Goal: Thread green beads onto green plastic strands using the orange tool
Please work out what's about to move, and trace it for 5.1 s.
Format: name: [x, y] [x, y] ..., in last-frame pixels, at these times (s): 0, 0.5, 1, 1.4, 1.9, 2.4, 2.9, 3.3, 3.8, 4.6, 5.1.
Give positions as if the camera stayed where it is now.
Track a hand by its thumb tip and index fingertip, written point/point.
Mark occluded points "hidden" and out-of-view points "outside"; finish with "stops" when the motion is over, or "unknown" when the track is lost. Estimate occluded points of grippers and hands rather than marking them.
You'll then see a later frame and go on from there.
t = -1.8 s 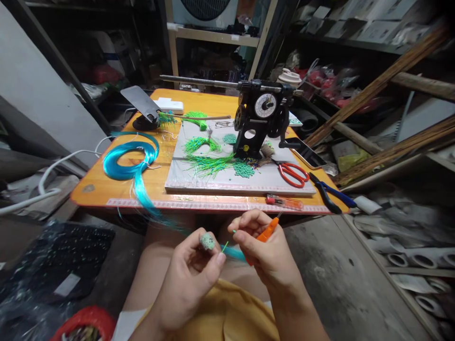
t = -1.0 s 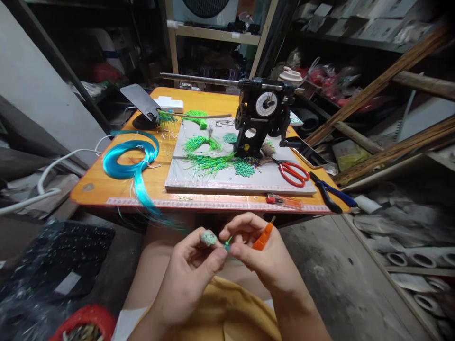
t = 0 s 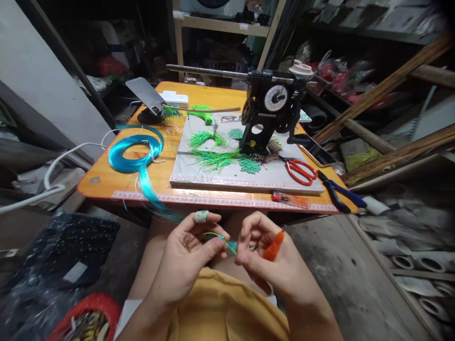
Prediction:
orange-handled hook tool: [273, 247] [272, 246] [259, 261] [282, 258] [278, 283] [266, 263] [265, 258] [267, 262] [249, 272] [249, 276] [236, 243]
green plastic strand: [222, 238] [222, 239] [221, 241] [223, 236] [234, 240] [234, 233] [234, 236] [232, 243] [222, 237] [220, 236] [227, 237]
left hand: [224, 236]/[219, 220] [228, 238]/[217, 219] [223, 247]/[229, 221] [218, 244]/[209, 214] [233, 240]/[233, 241] [231, 241]/[235, 243] [229, 242]/[234, 246] [230, 244]/[227, 251] [223, 230]/[215, 241] [217, 228]/[211, 239] [223, 239]/[221, 247]
right hand: [234, 256]/[244, 239] [233, 252]/[245, 240] [232, 242]/[226, 243] [253, 236]/[246, 234] [253, 246]/[237, 234] [243, 247]/[234, 247] [243, 243]/[242, 250] [238, 248]/[238, 255] [211, 270]/[212, 273] [211, 272]/[211, 281] [227, 244]/[222, 251]

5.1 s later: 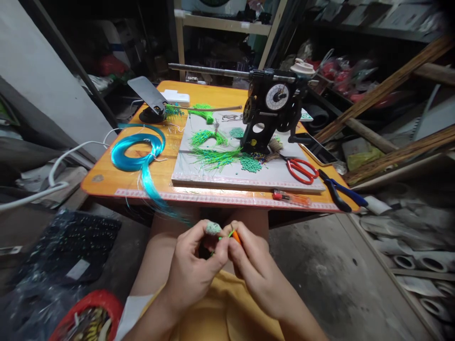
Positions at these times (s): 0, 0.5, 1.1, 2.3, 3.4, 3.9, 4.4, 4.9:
orange-handled hook tool: [237, 241] [251, 249] [253, 257] [232, 245] hidden [350, 201] [372, 218] [317, 242]
green plastic strand: [229, 234] [229, 237] [229, 246] [221, 236] [245, 230] [235, 226] [235, 226] [234, 234]
blue and black pliers: [338, 189] [338, 189] [338, 189] [338, 189] [338, 189] [338, 190] [376, 200] [258, 257]
left hand: [224, 236]/[222, 244] [221, 241]/[220, 250] [224, 241]/[221, 250] [220, 231]/[214, 240] [238, 238]/[227, 249] [228, 228]/[219, 246] [230, 229]/[219, 248] [225, 236]/[217, 258]
right hand: [228, 241]/[224, 248] [237, 246]/[225, 236] [239, 255]/[225, 247] [231, 249]/[220, 243] unknown

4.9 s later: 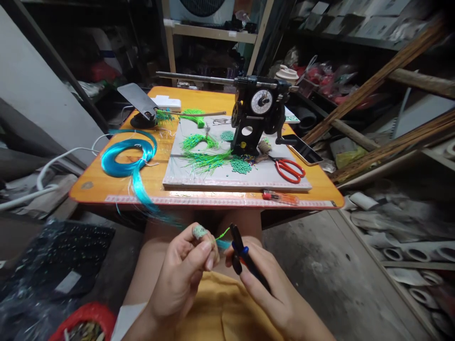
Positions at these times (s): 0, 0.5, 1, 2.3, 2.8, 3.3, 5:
orange-handled hook tool: [301, 238] [244, 267] hidden [245, 267] [247, 265] [244, 266] [323, 169]
green plastic strand: [223, 234] [221, 239] [224, 238] [221, 232] [222, 228] [222, 228] [222, 219]
blue and black pliers: [245, 255] [243, 256] [240, 253] [240, 253] [243, 252] [240, 252] [317, 187]
left hand: [213, 237]/[206, 258] [214, 239]/[215, 245] [217, 250]/[222, 275] [220, 235]/[214, 249] [218, 232]/[218, 241] [218, 232]/[218, 241] [216, 226]/[219, 247]
right hand: [241, 271]/[233, 266] [240, 271]/[237, 275] [239, 268]/[236, 273] [242, 270]/[246, 276] [246, 268]/[246, 271] [244, 267]/[248, 275] [307, 171]/[302, 166]

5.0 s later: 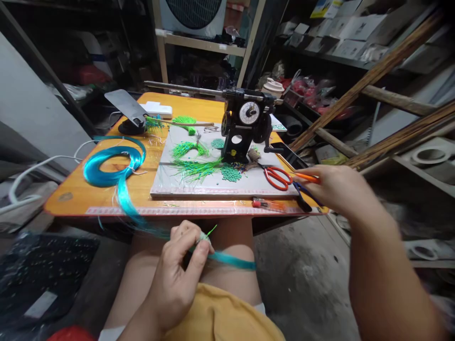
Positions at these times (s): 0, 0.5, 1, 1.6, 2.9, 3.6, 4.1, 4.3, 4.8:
orange-handled hook tool: [308, 177] [288, 239] [221, 275] [222, 273] [283, 174] [271, 229] [229, 262] stops
green plastic strand: [211, 231] [201, 234] [203, 247] [205, 249] [200, 244] [202, 242] [206, 249] [204, 248] [207, 253]
red-handled scissors: [275, 176] [270, 237] [222, 293] [223, 292] [278, 180] stops
red translucent lighter: [268, 205] [268, 205] [268, 205] [268, 205] [268, 205] [265, 214] [219, 256] stops
left hand: [205, 239]/[208, 262] [190, 237]/[187, 271] [194, 249]/[193, 285] [195, 249]/[196, 284] [187, 241]/[192, 276] [188, 243]/[196, 276] [195, 256]/[203, 276] [194, 254]/[202, 275] [200, 255]/[205, 278]
right hand: [293, 179]/[289, 174] [267, 236]/[258, 205] [200, 305]/[207, 287] [198, 299]/[212, 290] [270, 188]/[276, 181] [267, 223]/[260, 217] [227, 241]/[210, 247] [228, 242]/[209, 246] [223, 231]/[211, 262]

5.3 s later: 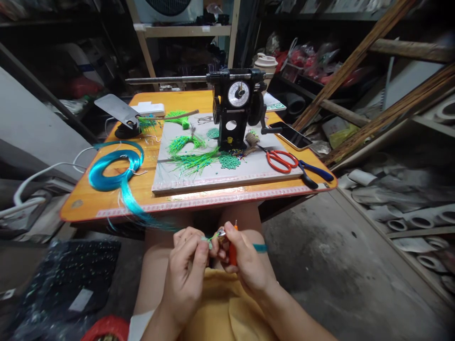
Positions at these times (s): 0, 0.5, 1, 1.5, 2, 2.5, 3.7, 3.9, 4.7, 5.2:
orange-handled hook tool: [233, 250] [233, 250] [259, 196] [240, 265] [244, 250] [244, 251] [233, 178] [226, 113] [254, 198] [253, 234]
green plastic strand: [213, 238] [211, 238] [208, 237] [213, 242] [213, 244] [214, 246] [202, 176] [197, 125] hidden hidden
red translucent lighter: [224, 240] [224, 240] [260, 188] [249, 191] stops
left hand: [205, 242]/[211, 264] [205, 240]/[211, 265] [198, 240]/[207, 266] [212, 244]/[214, 267] [207, 243]/[207, 248] [211, 245]/[213, 251] [167, 228]/[160, 225] [163, 226]/[162, 225] [183, 258]/[184, 256] [182, 242]/[184, 249]
right hand: [223, 220]/[216, 253] [228, 218]/[213, 251] [258, 192]/[250, 176] [229, 249]/[216, 248] [221, 248]/[220, 251] [220, 246]/[219, 254] [205, 177]/[208, 184] [198, 122]/[206, 129] [229, 193]/[228, 196] [230, 229]/[227, 233]

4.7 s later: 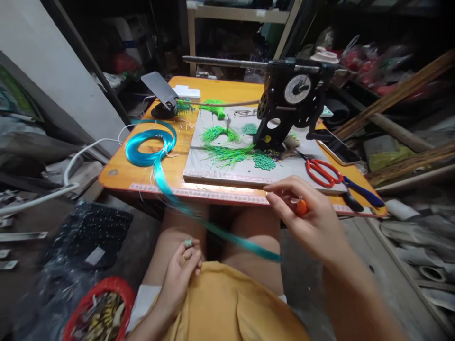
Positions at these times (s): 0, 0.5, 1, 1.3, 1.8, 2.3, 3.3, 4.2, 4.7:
orange-handled hook tool: [301, 207] [289, 244] [257, 256] [249, 263] [251, 263] [245, 266] [250, 246] [246, 150] [280, 239]
left hand: [201, 247]/[199, 244] [202, 231]/[201, 238] [192, 241]/[195, 244] [188, 245]/[194, 249] [190, 248]/[190, 259] [196, 248]/[192, 259] [228, 251]/[232, 252] [205, 216]/[209, 225] [223, 207]/[225, 210]
right hand: [270, 195]/[267, 197] [261, 232]/[257, 235] [237, 248]/[233, 252] [235, 253]/[230, 260] [239, 255]/[232, 261] [230, 262]/[220, 257] [244, 244]/[251, 260] [250, 147]/[240, 150] [278, 211]/[255, 211]

